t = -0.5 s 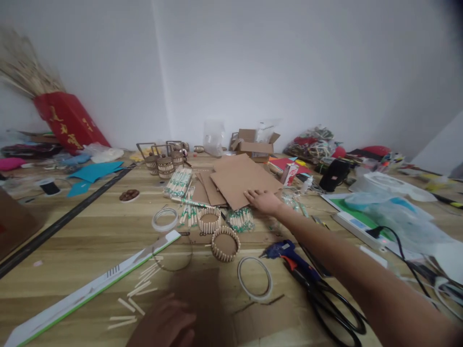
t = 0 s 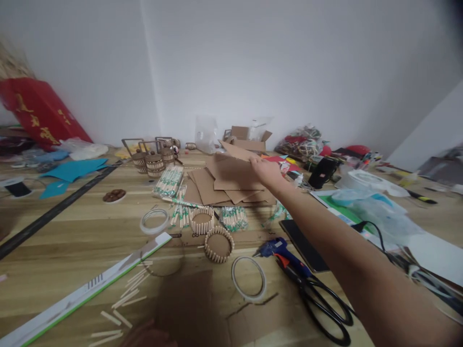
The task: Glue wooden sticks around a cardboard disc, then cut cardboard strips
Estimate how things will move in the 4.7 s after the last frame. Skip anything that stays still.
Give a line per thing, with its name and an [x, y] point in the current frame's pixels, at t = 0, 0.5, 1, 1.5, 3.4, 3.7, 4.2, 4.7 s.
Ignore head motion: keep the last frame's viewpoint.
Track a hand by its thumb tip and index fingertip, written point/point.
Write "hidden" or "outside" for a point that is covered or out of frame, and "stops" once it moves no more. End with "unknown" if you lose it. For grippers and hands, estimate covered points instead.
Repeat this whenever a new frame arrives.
large square cardboard sheet: [242, 152] [238, 176] stops
long white and green ruler: [90, 289] [90, 289] [90, 289] [68, 288] hidden hidden hidden hidden
thin white tape roll: [249, 279] [249, 279] [249, 279] [249, 279] [247, 276] [239, 258] stops
L-shaped cardboard piece: [221, 323] [221, 323] [221, 323] [221, 323] [220, 335] [222, 334] [221, 328] [220, 315]
right hand: [257, 165]/[252, 160] [238, 207]/[237, 209] [220, 257]/[220, 255] [230, 264]/[225, 254] [262, 289]/[257, 293] [247, 275]/[243, 275] outside/[252, 318] [276, 320]/[260, 304]

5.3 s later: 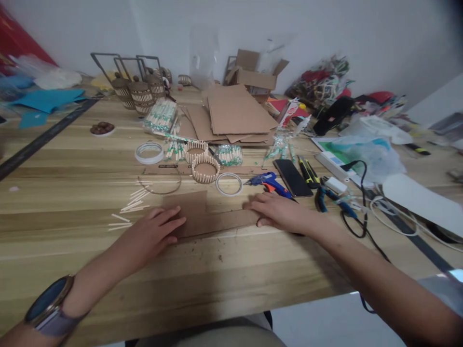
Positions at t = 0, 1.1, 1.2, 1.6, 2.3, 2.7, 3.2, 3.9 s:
left hand: [175, 231]/[186, 221] [167, 233]/[186, 219] stops
right hand: [256, 222]/[245, 211] [264, 215]/[246, 209] [264, 215]/[247, 209] [264, 219]/[246, 210] stops

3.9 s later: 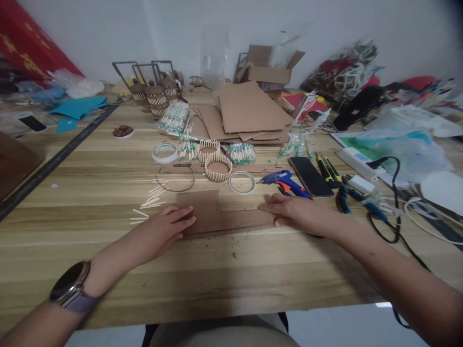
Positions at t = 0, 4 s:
black and clear pen: [300, 178] [276, 177]
right hand: [278, 219]/[258, 209] [253, 166]/[261, 170]

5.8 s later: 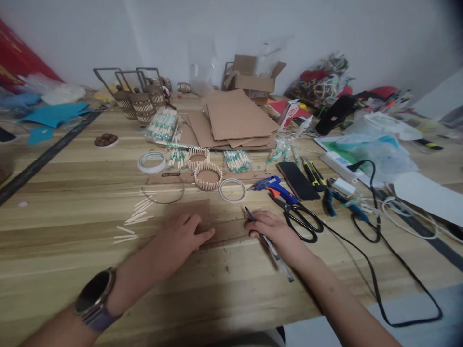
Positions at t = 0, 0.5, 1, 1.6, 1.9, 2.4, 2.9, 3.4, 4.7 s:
left hand: [189, 239]/[213, 232] [186, 238]/[211, 231] [185, 240]/[210, 232] [187, 239]/[210, 232] [189, 241]/[210, 233] [186, 239]/[211, 233] [200, 240]/[208, 240] stops

